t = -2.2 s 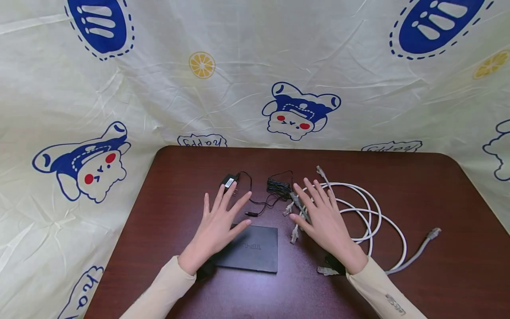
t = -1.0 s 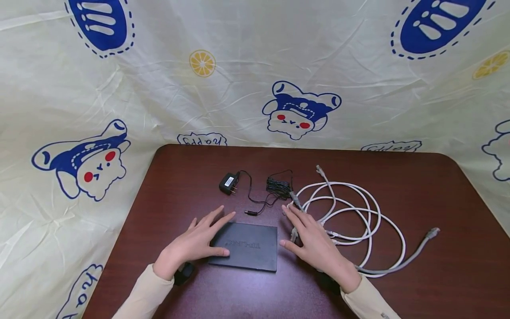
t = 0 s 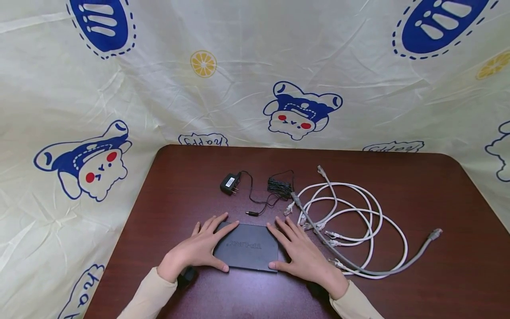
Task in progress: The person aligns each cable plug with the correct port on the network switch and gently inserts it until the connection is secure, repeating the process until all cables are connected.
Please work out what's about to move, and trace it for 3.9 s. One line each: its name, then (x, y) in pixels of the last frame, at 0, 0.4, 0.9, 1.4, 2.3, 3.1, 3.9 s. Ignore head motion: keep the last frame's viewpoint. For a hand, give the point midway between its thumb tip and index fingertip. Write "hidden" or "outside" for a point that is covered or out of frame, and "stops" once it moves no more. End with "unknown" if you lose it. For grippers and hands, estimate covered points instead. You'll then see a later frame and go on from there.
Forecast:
dark gray network switch: (246, 247) (246, 247) (249, 248) (253, 238) (256, 227) (261, 218) (258, 218)
left hand: (244, 242) (245, 242) (245, 243) (247, 234) (251, 225) (253, 215) (247, 214)
right hand: (277, 242) (276, 245) (276, 248) (281, 238) (291, 230) (295, 225) (291, 228)

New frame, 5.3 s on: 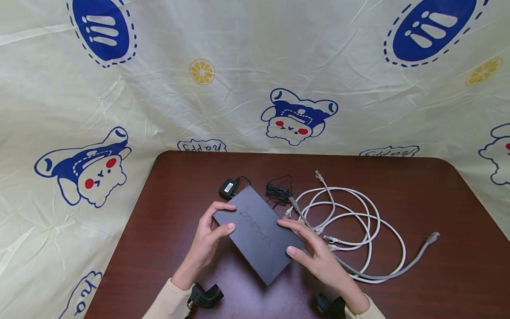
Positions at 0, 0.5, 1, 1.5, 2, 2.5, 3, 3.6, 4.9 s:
dark gray network switch: (259, 233) (260, 237) (260, 235) (262, 230) (263, 226) (263, 224) (260, 224) (260, 224) (251, 227)
left hand: (245, 216) (247, 216) (248, 208) (250, 206) (254, 208) (260, 208) (258, 206) (257, 205) (259, 209)
right hand: (291, 233) (292, 238) (293, 237) (292, 236) (291, 235) (288, 237) (286, 237) (288, 235) (279, 237)

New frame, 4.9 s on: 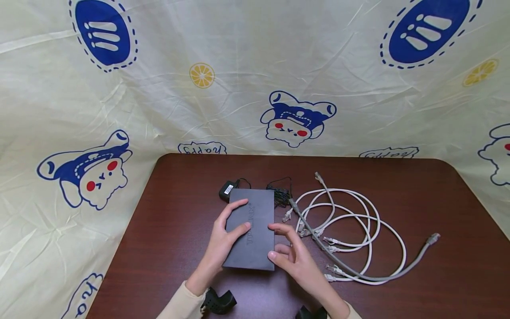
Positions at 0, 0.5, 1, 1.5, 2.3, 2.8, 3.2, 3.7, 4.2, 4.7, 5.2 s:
dark gray network switch: (250, 228) (243, 229) (236, 231) (231, 232) (231, 233) (231, 233) (231, 233) (231, 234) (234, 236) stops
black power adapter cable with barrel plug: hidden (260, 218) (260, 218) (260, 218) (260, 218) (260, 218) (257, 220) (262, 223) (267, 225) (273, 225) (276, 220)
left hand: (258, 210) (250, 210) (243, 212) (239, 215) (239, 215) (238, 216) (238, 216) (239, 217) (242, 219) stops
right hand: (278, 238) (278, 234) (279, 228) (278, 222) (274, 216) (271, 215) (271, 215) (275, 216) (279, 220) (285, 221) (286, 220)

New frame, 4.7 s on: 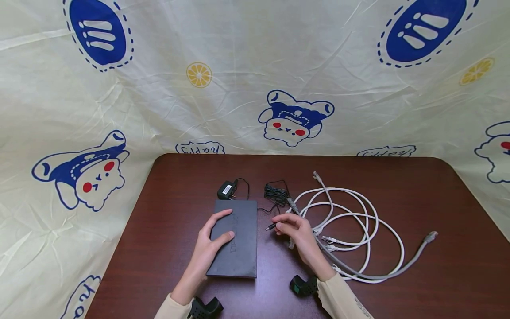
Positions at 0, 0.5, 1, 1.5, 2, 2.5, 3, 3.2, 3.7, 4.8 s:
black power adapter cable with barrel plug: (272, 226) (273, 222) (273, 218) (271, 212) (269, 208) stops
right hand: (284, 221) (285, 220) (283, 215) (282, 211) (281, 207) stops

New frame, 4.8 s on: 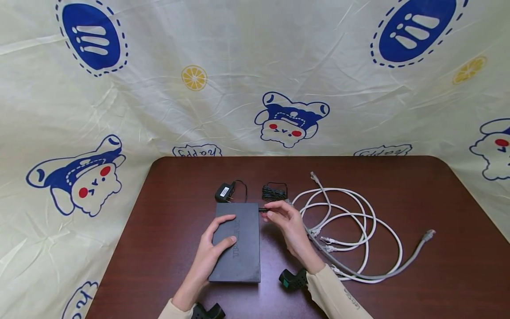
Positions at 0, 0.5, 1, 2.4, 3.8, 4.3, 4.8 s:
short light gray Ethernet cable: (328, 204) (328, 204) (328, 204) (327, 203) (340, 207) (330, 207) (332, 209)
right hand: (275, 208) (290, 208) (310, 206) (335, 208) (349, 199) (336, 207) (334, 215)

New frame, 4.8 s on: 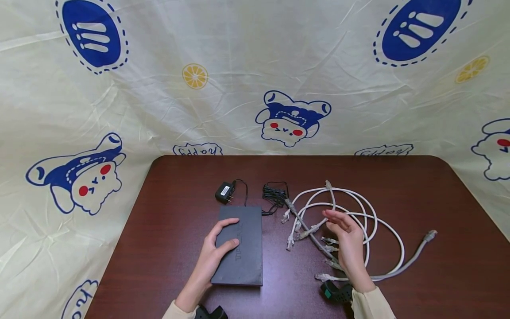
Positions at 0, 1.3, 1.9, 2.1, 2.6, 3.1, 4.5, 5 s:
short light gray Ethernet cable: (333, 209) (335, 214) (342, 217) (337, 215) (329, 211) (323, 209) (318, 207) (318, 207)
right hand: (335, 215) (314, 231) (315, 227) (312, 224) (303, 221) (293, 221) (287, 218) (287, 218)

